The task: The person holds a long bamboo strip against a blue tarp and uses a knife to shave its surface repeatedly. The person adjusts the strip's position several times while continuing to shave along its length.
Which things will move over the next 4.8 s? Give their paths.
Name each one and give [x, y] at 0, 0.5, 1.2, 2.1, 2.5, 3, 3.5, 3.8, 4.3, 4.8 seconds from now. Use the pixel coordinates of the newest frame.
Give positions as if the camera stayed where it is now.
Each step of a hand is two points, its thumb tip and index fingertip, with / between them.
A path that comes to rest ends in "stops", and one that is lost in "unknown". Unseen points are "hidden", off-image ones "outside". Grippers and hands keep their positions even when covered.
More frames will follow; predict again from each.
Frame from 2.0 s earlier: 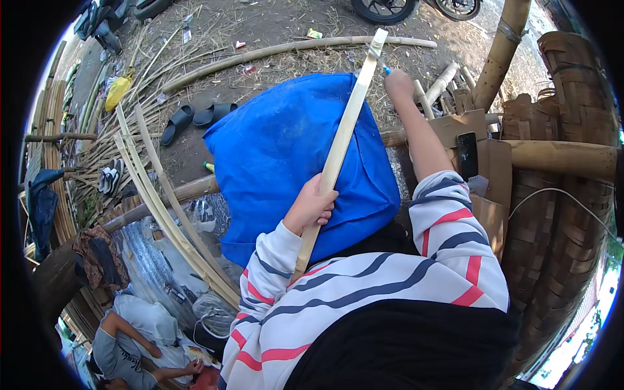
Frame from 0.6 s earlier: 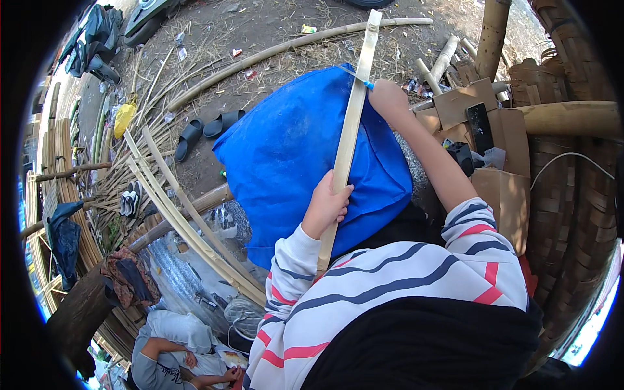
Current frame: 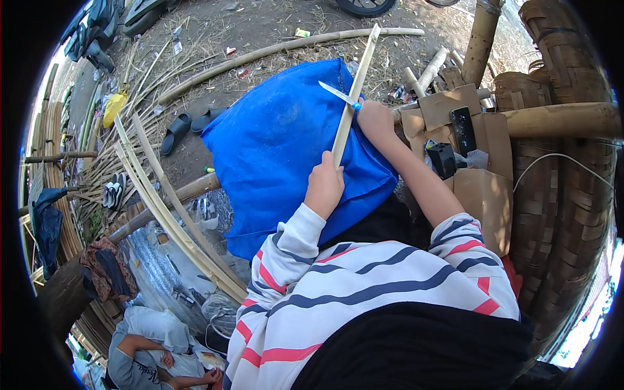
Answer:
long flat bamboo strip: [342, 136] [342, 140] [343, 143] [332, 144] [333, 137] [342, 142] [340, 139] [340, 140] [336, 141] [336, 143]
knife with blue handle: [353, 103] [354, 110] [356, 96] [372, 89] [394, 59] [363, 115] [359, 122] [353, 130] [347, 129] [352, 108]
left hand: [340, 167]/[331, 164] [341, 169]/[332, 166] [342, 170]/[334, 167] [341, 161]/[337, 156] [319, 176]/[326, 180] [351, 171]/[342, 173] [349, 169]/[340, 172] [348, 171]/[341, 173] [346, 170]/[338, 170] [344, 177]/[337, 177]
right hand: [360, 104]/[365, 114] [364, 114]/[369, 118] [365, 105]/[368, 107] [361, 89]/[359, 104] [370, 64]/[379, 81] [361, 128]/[359, 125] [361, 128]/[367, 135] [355, 125]/[364, 135] [353, 117]/[359, 131] [359, 103]/[360, 116]

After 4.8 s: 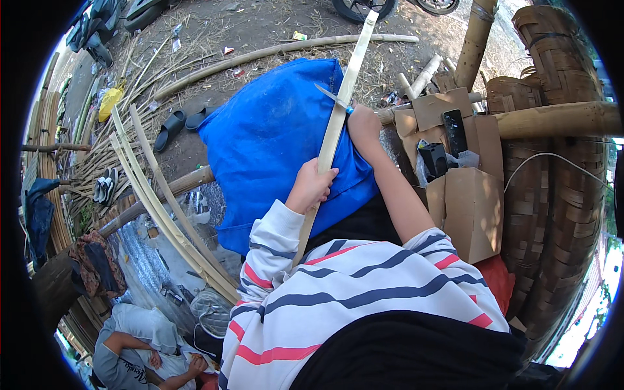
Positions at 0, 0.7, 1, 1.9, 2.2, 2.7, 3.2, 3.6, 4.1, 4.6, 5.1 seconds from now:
long flat bamboo strip: [331, 138] [333, 135] [332, 137] [330, 137] [345, 148] [312, 139] [318, 136] stops
knife with blue handle: [347, 107] [350, 109] [348, 127] [344, 121] [361, 142] [362, 96] [363, 114] [354, 116] [345, 119] [336, 118] [332, 110]
left hand: [338, 172]/[331, 171] [338, 175]/[331, 177] [337, 175]/[330, 176] [336, 173]/[328, 174] [340, 195]/[332, 193] [312, 185]/[304, 188] [318, 183]/[310, 187] [324, 178]/[315, 184] stops
right hand: [355, 102]/[355, 115] [351, 110]/[357, 119] [348, 118]/[357, 131] [343, 115]/[347, 124] [358, 140]/[359, 142] [348, 105]/[345, 99] [348, 120]/[341, 119] [349, 119]/[354, 118] [341, 114]/[352, 122] [340, 121]/[343, 121] [339, 108]/[341, 112]

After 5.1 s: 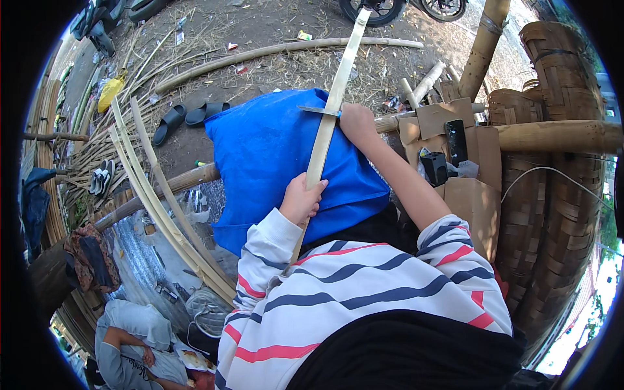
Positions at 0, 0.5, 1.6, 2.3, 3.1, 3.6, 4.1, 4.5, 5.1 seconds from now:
long flat bamboo strip: [324, 137] [324, 137] [314, 127] [328, 132] [326, 132] [327, 130] [330, 123] [329, 127] [329, 145]
knife with blue handle: [336, 114] [345, 96] [329, 104] [337, 118] [344, 81] [348, 69] [354, 57] [353, 83] [358, 92]
left hand: [326, 182]/[319, 186] [326, 186]/[317, 190] [319, 180]/[309, 184] [324, 195]/[316, 198] [326, 192]/[318, 194] [325, 196]/[318, 198] [325, 199]/[320, 201] [325, 194]/[317, 199] [320, 213]/[312, 215]
right hand: [343, 112]/[345, 116] [348, 101]/[351, 106] [343, 97]/[341, 102] [346, 122]/[346, 125] [351, 84]/[352, 86] [354, 72]/[354, 75] [361, 59]/[360, 62] [346, 87]/[353, 91] [363, 98]/[363, 101]

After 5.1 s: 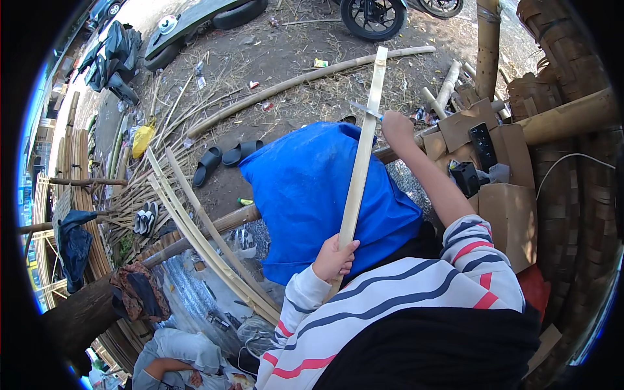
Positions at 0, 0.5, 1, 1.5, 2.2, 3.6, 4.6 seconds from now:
long flat bamboo strip: [359, 175] [357, 182] [356, 179] [355, 173] [351, 189] [360, 189] [358, 193]
knife with blue handle: [379, 116] [373, 152] [376, 100] [373, 118] [371, 92] [396, 129] [385, 162]
left hand: [359, 241]/[351, 243] [350, 258]/[344, 260] [354, 256]/[348, 257] [355, 256]/[352, 255] [356, 254]/[355, 251] [365, 248]/[358, 246] [369, 195]/[354, 198]
right hand: [385, 121]/[386, 124] [379, 146]/[381, 150] [383, 103]/[384, 107] [378, 116]/[382, 122] [378, 94]/[379, 97] [382, 131]/[387, 145] [388, 161]/[394, 163]

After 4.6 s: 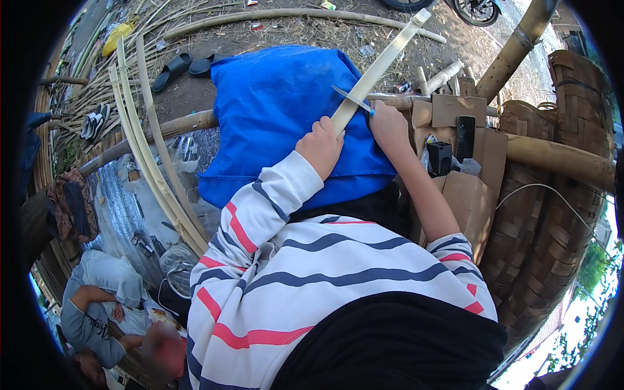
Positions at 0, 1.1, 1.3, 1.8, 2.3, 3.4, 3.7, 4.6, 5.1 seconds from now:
long flat bamboo strip: [337, 122] [329, 127] [335, 134] [335, 134] [335, 134] [336, 109] [335, 103] [339, 105] [356, 95]
knife with blue handle: [368, 108] [374, 80] [336, 118] [255, 230] [352, 122] [370, 81] [366, 80] [373, 90] [364, 83]
left hand: [343, 134]/[325, 131] [328, 107]/[310, 108] [235, 52]/[260, 50] [210, 51]/[217, 47] [307, 147]/[288, 139] [324, 149]/[307, 138] [322, 148]/[305, 134] [329, 159]/[314, 146] [322, 155]/[310, 142]
right hand: [372, 108]/[377, 113] [369, 76]/[373, 80] [316, 121]/[322, 121] [247, 238]/[253, 230] [335, 126]/[334, 135] [373, 78]/[374, 85] [375, 77]/[373, 82] [373, 92]/[378, 96] [374, 85]/[374, 89]

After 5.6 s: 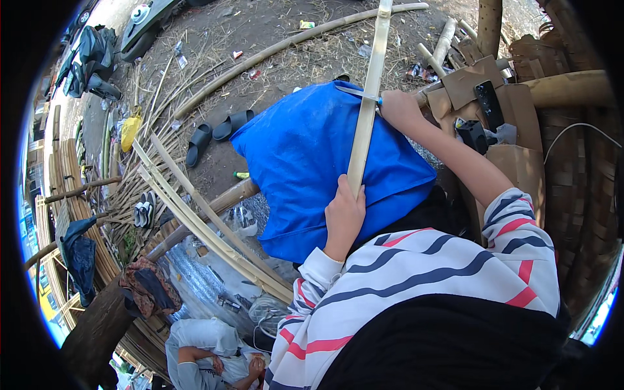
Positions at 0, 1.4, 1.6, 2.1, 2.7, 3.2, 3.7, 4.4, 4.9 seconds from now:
knife with blue handle: [376, 99] [381, 37] [378, 35] [383, 27] [369, 107] [370, 86] [380, 57] [394, 31] [372, 101]
right hand: [385, 99]/[388, 101] [388, 40]/[388, 42] [390, 34]/[389, 38] [387, 31]/[387, 35] [377, 108]/[379, 112] [380, 87]/[382, 90] [385, 61]/[387, 66] [394, 36]/[397, 39] [379, 105]/[383, 108]

